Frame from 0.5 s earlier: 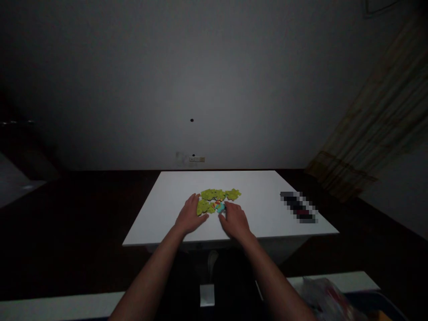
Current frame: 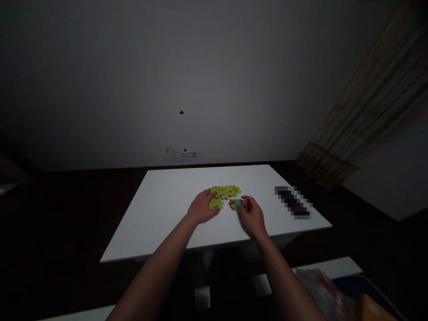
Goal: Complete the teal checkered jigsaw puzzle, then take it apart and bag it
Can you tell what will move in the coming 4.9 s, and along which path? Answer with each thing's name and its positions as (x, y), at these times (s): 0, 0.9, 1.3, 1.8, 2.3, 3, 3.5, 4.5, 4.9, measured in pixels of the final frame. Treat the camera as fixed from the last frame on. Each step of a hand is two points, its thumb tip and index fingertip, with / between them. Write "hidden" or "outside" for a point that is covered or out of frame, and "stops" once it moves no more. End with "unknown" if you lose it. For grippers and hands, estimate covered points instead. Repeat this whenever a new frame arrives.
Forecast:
teal and orange puzzle piece: (235, 204) (196, 211) (183, 217) (182, 217) (184, 218) (182, 218) (183, 217) (186, 216) (187, 216)
teal and green puzzle piece: hidden hidden hidden (217, 210) (215, 211) (191, 216) (191, 218) (196, 217) (196, 217)
left hand: (219, 210)/(216, 193) (195, 211)/(196, 200) (174, 212)/(179, 208) (185, 221)/(185, 212) (186, 221)/(186, 215) (183, 223)/(185, 213) (182, 223)/(185, 212) (185, 222)/(189, 212) (185, 222)/(189, 212)
right hand: (238, 203)/(241, 198) (218, 201)/(216, 198) (216, 210)/(216, 201) (219, 212)/(216, 208) (219, 215)/(218, 217) (198, 217)/(192, 219) (198, 225)/(188, 219) (234, 186)/(235, 182) (235, 191)/(239, 182)

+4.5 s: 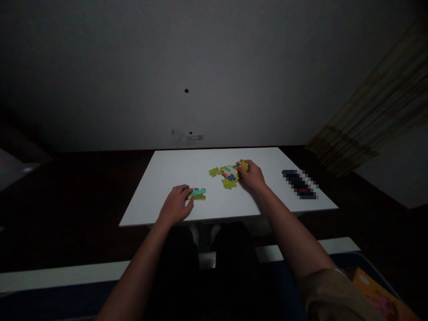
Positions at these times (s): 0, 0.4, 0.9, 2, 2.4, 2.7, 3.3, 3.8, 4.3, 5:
pile of green-backed puzzle pieces: (229, 175) (229, 175) (228, 174) (241, 172) (238, 171) (241, 173) (254, 174) (252, 174) (236, 176) (241, 177)
left hand: (191, 198)/(195, 190) (191, 199)/(194, 190) (191, 198)/(194, 190) (229, 180)/(232, 174) (224, 167)/(228, 165) (217, 166)/(219, 164) (190, 195)/(191, 187) (193, 200)/(196, 191) stops
right hand: (239, 167)/(241, 163) (240, 172)/(245, 164) (228, 179)/(227, 174) (235, 181)/(229, 172) (246, 166)/(244, 166) (255, 165)/(255, 166) (235, 175)/(231, 168) (213, 174)/(213, 171) (237, 164)/(237, 164) (246, 183)/(235, 173)

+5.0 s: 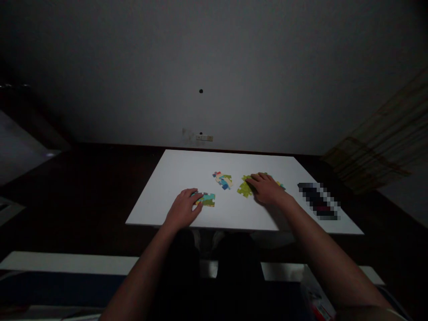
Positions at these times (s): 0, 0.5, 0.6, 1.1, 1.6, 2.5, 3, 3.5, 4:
green picture puzzle piece: hidden hidden hidden (258, 174) (264, 176) (212, 182) (201, 183) stops
left hand: (200, 203)/(203, 195) (200, 204)/(204, 195) (200, 204)/(204, 195) (200, 203)/(203, 195) (200, 203)/(203, 195) (201, 212)/(209, 203) (200, 212)/(207, 206) (201, 213)/(208, 209) (199, 209)/(205, 202)
right hand: (257, 192)/(245, 180) (252, 185)/(248, 179) (251, 182)/(248, 178) (262, 170)/(265, 175) (262, 172)/(264, 173) (216, 179)/(215, 176) (208, 206)/(207, 196) (216, 210)/(210, 203) (214, 209)/(210, 203)

